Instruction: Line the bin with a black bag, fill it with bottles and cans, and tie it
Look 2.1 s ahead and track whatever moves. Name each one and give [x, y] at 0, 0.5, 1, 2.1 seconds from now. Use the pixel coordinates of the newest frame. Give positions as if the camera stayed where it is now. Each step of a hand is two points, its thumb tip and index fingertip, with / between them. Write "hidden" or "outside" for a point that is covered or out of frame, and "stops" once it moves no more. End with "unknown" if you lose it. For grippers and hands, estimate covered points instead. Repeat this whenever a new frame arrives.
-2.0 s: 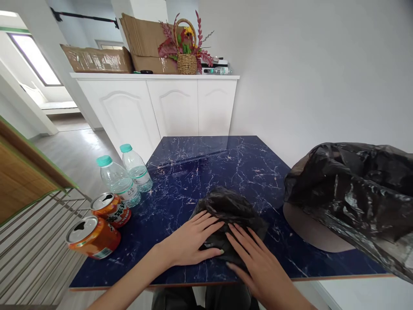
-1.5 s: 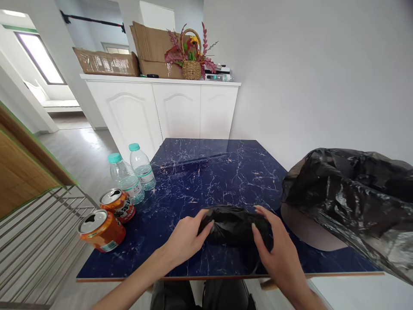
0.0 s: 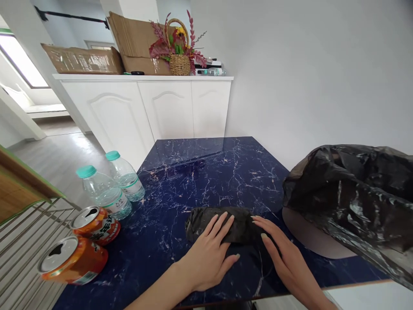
folded black plastic bag: [221, 226] [249, 180] [265, 170] [262, 173]
left hand: [239, 260]/[233, 246] [265, 195]/[258, 190] [275, 189]/[275, 180] [176, 245]/[179, 220]
right hand: [261, 240]/[251, 222] [257, 234]/[249, 216] [263, 227]/[254, 217] [259, 230]/[250, 226]

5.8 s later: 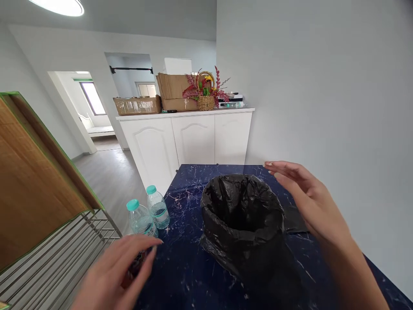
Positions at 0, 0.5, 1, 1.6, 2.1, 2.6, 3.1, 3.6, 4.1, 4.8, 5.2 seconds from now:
clear bottle with teal cap: [158, 208] [158, 208] [178, 171] [247, 186] [231, 201] [227, 214] [221, 222] stops
clear bottle with teal cap: [141, 222] [141, 222] [141, 222] [141, 222] [141, 222] [141, 222] [141, 222] [141, 222] [160, 156] [242, 197] [241, 226]
left hand: [155, 259]/[160, 243] [160, 194]/[159, 185] [175, 162]/[169, 147] [252, 177]/[241, 152] [237, 204]/[240, 191] [240, 206]/[238, 192] [214, 202]/[206, 182] [147, 204]/[140, 195] [147, 151]/[134, 127] [246, 188]/[245, 161] [238, 201]/[240, 186]
right hand: [277, 174]/[271, 167] [264, 191]/[259, 172] [264, 187]/[259, 169] [260, 181]/[248, 173] [266, 174]/[250, 171] [261, 179]/[249, 170] [263, 175]/[246, 173] [272, 179]/[261, 166] [259, 184]/[248, 173] [263, 180]/[246, 175] [263, 181]/[247, 175]

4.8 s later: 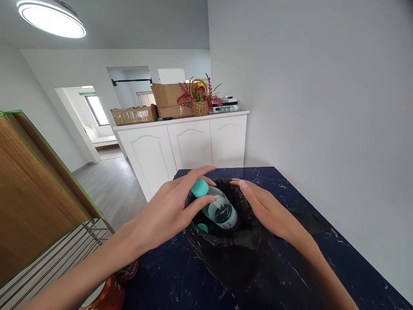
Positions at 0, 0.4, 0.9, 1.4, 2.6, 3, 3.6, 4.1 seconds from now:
clear bottle with teal cap: [216, 205] [222, 237] stops
orange can with black lettering: [128, 271] [128, 271] [128, 271] [126, 220] [193, 217] stops
orange soda can: [105, 295] [105, 295] [105, 295] [105, 295] [105, 295] [117, 263] [226, 208] [213, 223]
left hand: [216, 196]/[218, 168] [211, 209]/[217, 193] unknown
right hand: [241, 185]/[230, 181] [242, 187]/[231, 181] [240, 192]/[230, 187] [240, 192]/[230, 186] [239, 191]/[229, 185] [238, 192]/[229, 185] [244, 186]/[232, 181] [252, 189]/[242, 183]

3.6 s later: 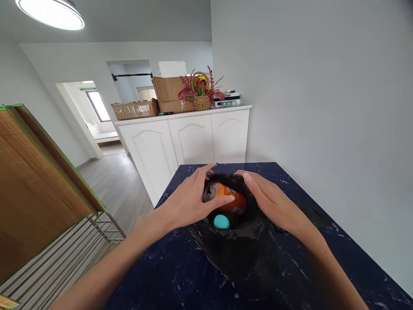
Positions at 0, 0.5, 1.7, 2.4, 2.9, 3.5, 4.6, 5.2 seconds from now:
black bin liner bag: [234, 237] [234, 237] [221, 238] [212, 236] [212, 237] [211, 232] [215, 183] [190, 164]
orange soda can: [226, 198] [212, 213] [212, 213] [212, 213] [212, 213] [212, 213] hidden hidden
left hand: [229, 195]/[216, 166] [182, 204]/[190, 206] [182, 204]/[183, 197] [151, 201]/[156, 201] [175, 182]/[176, 188] [172, 167]/[169, 158] unknown
right hand: [245, 177]/[233, 173] [253, 180]/[243, 175] [247, 199]/[253, 210] unknown

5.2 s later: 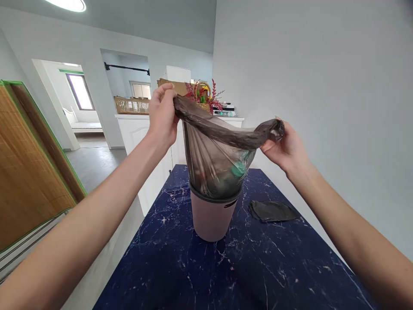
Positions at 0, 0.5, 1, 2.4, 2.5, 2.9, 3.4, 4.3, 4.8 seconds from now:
black bin liner bag: [221, 155] [272, 89] outside [270, 294] [269, 302] outside outside outside outside
left hand: [180, 87]/[172, 87] outside [221, 175]/[202, 166] [169, 209]/[161, 203] [177, 211]/[167, 205] [231, 263]/[240, 252] [240, 297]/[221, 219] [180, 227]/[176, 255] [210, 250]/[193, 283]
right hand: [272, 117]/[275, 125] outside outside [366, 227]/[366, 244] [354, 228]/[347, 248] [219, 307]/[220, 245] [216, 282]/[228, 291] [283, 257]/[262, 223] [246, 241]/[241, 255]

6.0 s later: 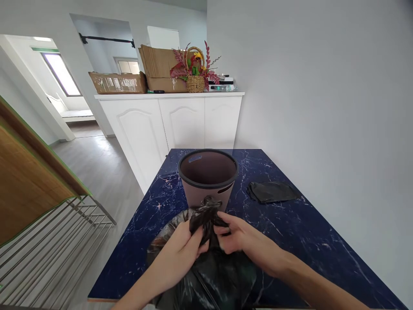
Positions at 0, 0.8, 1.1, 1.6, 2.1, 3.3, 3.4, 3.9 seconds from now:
black bin liner bag: [210, 263] [209, 269] [210, 265] [209, 258] [215, 260] [315, 223] [318, 221] [318, 222]
left hand: [212, 223]/[206, 242] [214, 234]/[213, 240] [208, 220]/[210, 221] [225, 209]/[219, 225] [198, 206]/[193, 220] [193, 223]/[193, 223] [193, 224]/[193, 224] [193, 226]/[192, 224]
right hand: [215, 241]/[210, 228] [224, 232]/[222, 251] [229, 227]/[224, 219] [233, 224]/[228, 230] [259, 250]/[256, 237] [346, 209]/[357, 223] [349, 208]/[360, 222] [358, 222]/[361, 216]

